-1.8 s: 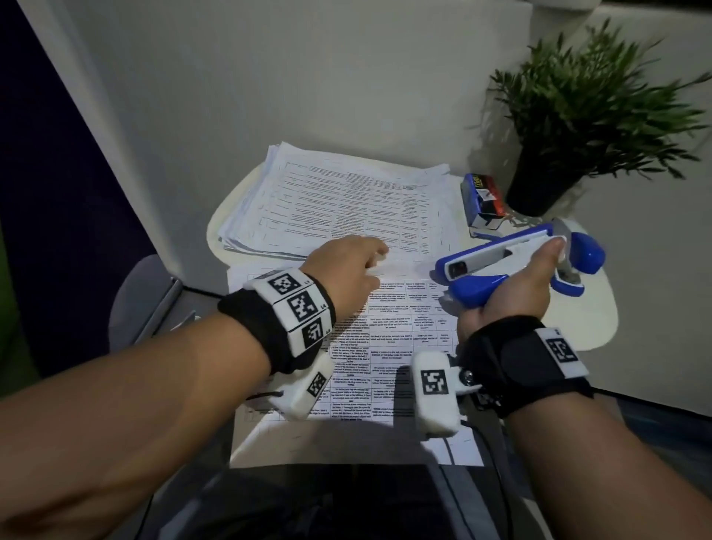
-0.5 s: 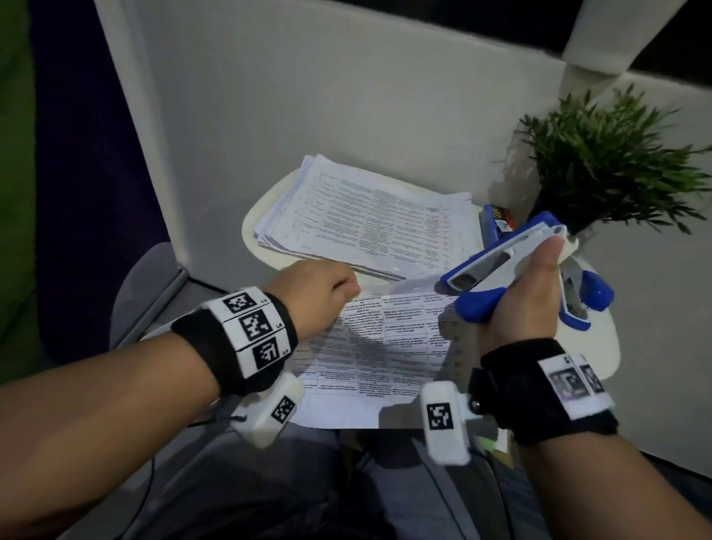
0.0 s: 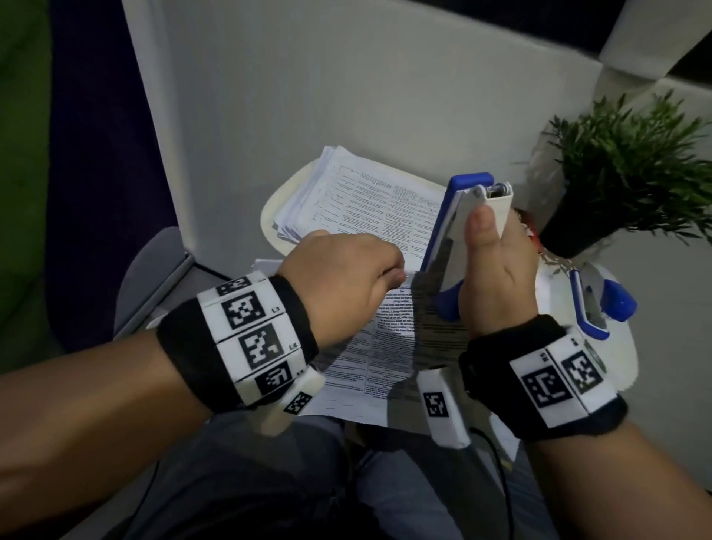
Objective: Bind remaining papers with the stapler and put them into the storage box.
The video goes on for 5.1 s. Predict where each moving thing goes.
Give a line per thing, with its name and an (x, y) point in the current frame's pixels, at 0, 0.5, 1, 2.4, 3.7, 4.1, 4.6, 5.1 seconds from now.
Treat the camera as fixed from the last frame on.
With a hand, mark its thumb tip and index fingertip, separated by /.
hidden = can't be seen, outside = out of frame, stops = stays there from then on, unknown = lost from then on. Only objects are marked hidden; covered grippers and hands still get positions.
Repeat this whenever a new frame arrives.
blue and white stapler: (464, 239) (455, 239) (546, 248) (516, 294) (537, 307) (538, 308) (563, 268) (473, 237)
set of printed paper sheets: (384, 345) (380, 351) (393, 360) (404, 360) (420, 330) (418, 337) (424, 329) (384, 349)
left hand: (406, 262)/(397, 273) (405, 269)/(392, 285) (405, 266)/(400, 274) (445, 291)/(428, 267) (436, 340)/(434, 334) (433, 350)/(430, 344) (429, 289)/(423, 292) (426, 259)/(423, 263)
right hand: (487, 208)/(466, 226) (469, 192)/(441, 213) (641, 201)/(559, 195) (568, 268)/(524, 255) (594, 280)/(537, 272) (594, 281)/(538, 278) (658, 220)/(570, 219) (492, 203)/(472, 226)

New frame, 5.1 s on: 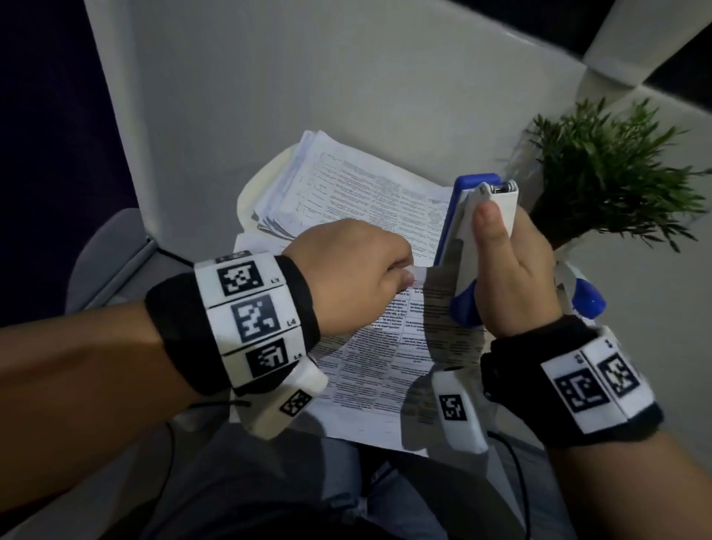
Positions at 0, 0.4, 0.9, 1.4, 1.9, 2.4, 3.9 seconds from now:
blue and white stapler: (469, 239) (469, 237) (567, 242) (480, 294) (482, 300) (483, 304) (451, 255)
set of printed paper sheets: (373, 351) (364, 348) (359, 341) (359, 340) (360, 344) (350, 325) (312, 254)
left hand: (418, 259)/(413, 262) (428, 261)/(421, 266) (383, 254)/(377, 256) (361, 273)/(366, 252) (371, 286)/(381, 286) (376, 355)/(378, 356) (314, 179)/(292, 173)
right hand: (492, 207)/(467, 227) (494, 187)/(463, 213) (643, 217)/(585, 189) (532, 257)/(476, 258) (529, 275)/(482, 259) (529, 276)/(484, 256) (507, 220)/(461, 205)

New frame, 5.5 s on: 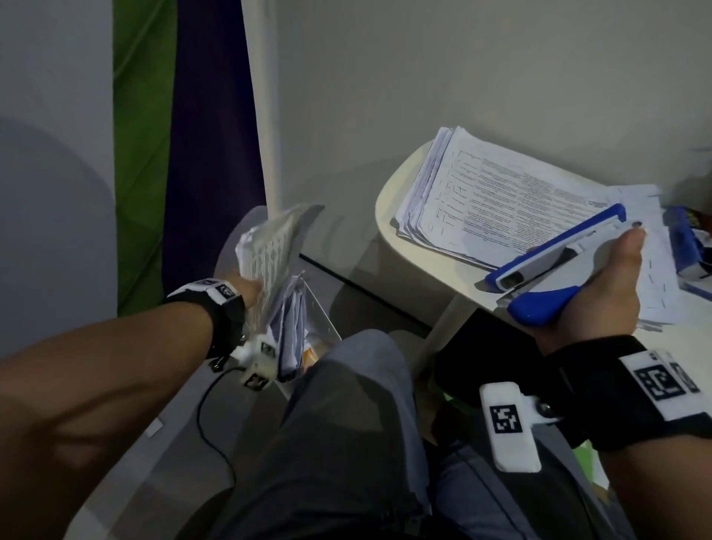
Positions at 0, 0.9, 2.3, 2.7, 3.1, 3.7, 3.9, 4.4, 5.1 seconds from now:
blue and white stapler: (562, 262) (558, 263) (559, 262) (557, 264) (599, 272) (672, 307) (678, 311) outside outside
set of printed paper sheets: (267, 258) (273, 271) (278, 303) (294, 310) hidden hidden hidden hidden hidden
set of printed paper sheets: (534, 217) (534, 217) (534, 217) (534, 217) (534, 217) (552, 221) (562, 219) (536, 275) (535, 339)
left hand: (262, 276)/(251, 280) (270, 293)/(258, 302) (264, 311)/(258, 299) (298, 294)/(295, 286) (453, 215)/(423, 226) (466, 248)/(439, 220) (473, 227)/(452, 220) (455, 336)/(445, 286) (469, 303)/(500, 272)
right hand: (628, 228)/(576, 215) (625, 237)/(583, 217) (622, 231)/(576, 214) (618, 231)/(584, 212) (681, 228)/(626, 222) outside/(698, 274) outside/(696, 268) outside outside

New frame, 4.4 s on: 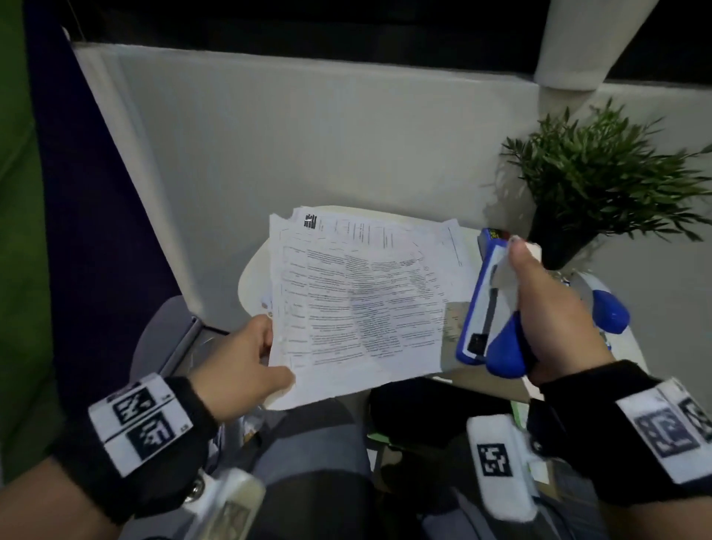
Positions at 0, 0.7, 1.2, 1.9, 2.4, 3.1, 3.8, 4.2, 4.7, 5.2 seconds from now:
blue and white stapler: (496, 306) (504, 287) (493, 249) (562, 257) (487, 331) (486, 333) (500, 278) (409, 279) (433, 277) (487, 333)
set of printed paper sheets: (367, 312) (377, 366) (382, 375) (382, 372) (381, 398) (386, 420) (379, 406) (369, 396) (364, 410) (368, 408)
left hand: (300, 384)/(294, 341) (309, 351)/(320, 320) (320, 359)/(331, 324) (301, 365)/(313, 333) (358, 298)/(354, 253) (341, 387)/(353, 389) (320, 310)/(323, 314) (328, 305)/(334, 317) (333, 310)/(334, 323) (348, 322)/(358, 292)
right hand: (519, 222)/(472, 265) (513, 226)/(497, 249) (501, 198)/(492, 222) (596, 202)/(549, 219) (514, 287)/(479, 284) (512, 284)/(486, 305) (536, 222)/(507, 236) (399, 246)/(407, 255) (436, 228)/(430, 244) (521, 294)/(477, 300)

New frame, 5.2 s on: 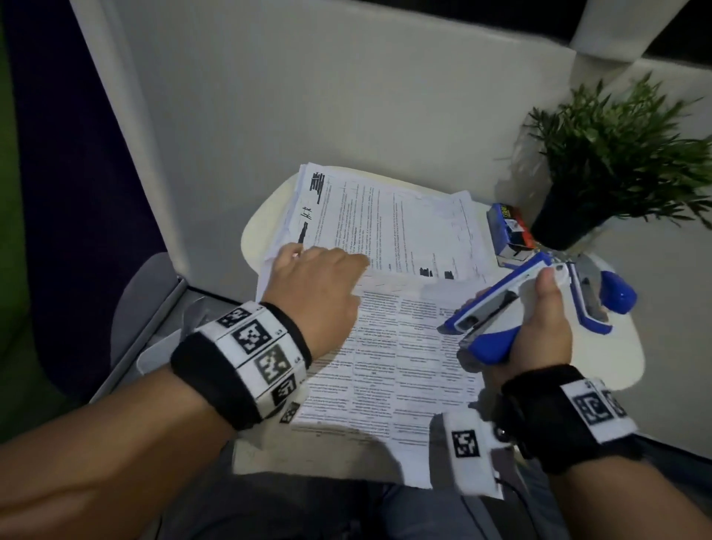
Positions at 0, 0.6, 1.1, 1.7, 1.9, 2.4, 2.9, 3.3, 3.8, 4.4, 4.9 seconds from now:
blue and white stapler: (501, 305) (501, 308) (503, 310) (442, 228) (435, 246) (509, 229) (492, 306) (508, 316) (512, 231) (399, 254) (472, 294)
set of printed paper sheets: (373, 373) (376, 377) (380, 387) (368, 379) (358, 380) (355, 377) (360, 372) (379, 373) (363, 367) (351, 382) (349, 351)
left hand: (363, 284)/(373, 255) (368, 319)/(379, 281) (354, 347)/(362, 324) (381, 282)/(369, 299) (373, 290)/(363, 307) (362, 276)/(355, 292) (357, 308)/(365, 319) (369, 358)/(371, 370) (372, 289)/(355, 299) (382, 286)/(372, 294) (340, 266)/(355, 267)
right hand: (542, 267)/(492, 272) (540, 271)/(488, 276) (542, 274)/(486, 276) (475, 174)/(448, 205) (451, 194)/(430, 223) (578, 170)/(518, 178) (538, 271)/(498, 261) (564, 277)/(508, 275) (561, 195)/(501, 195) (391, 214)/(395, 238) (500, 243)/(480, 253)

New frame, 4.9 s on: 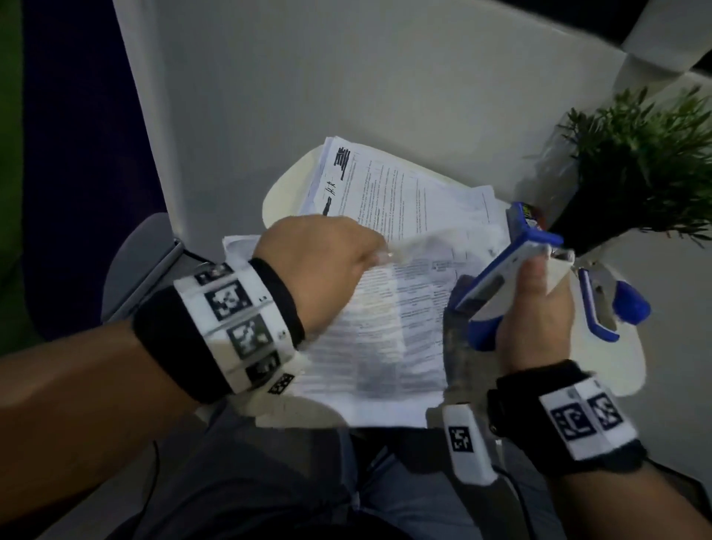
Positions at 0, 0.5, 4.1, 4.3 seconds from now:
blue and white stapler: (507, 287) (542, 322) (446, 252) (446, 253)
set of printed paper sheets: (373, 332) (406, 377) (146, 290) (147, 297)
left hand: (373, 245)/(386, 248) (405, 334)/(402, 343) (117, 288)/(108, 295) (125, 292)/(106, 237)
right hand: (550, 239)/(518, 247) (609, 314)/(551, 287) (479, 234)/(455, 221) (481, 230)/(457, 221)

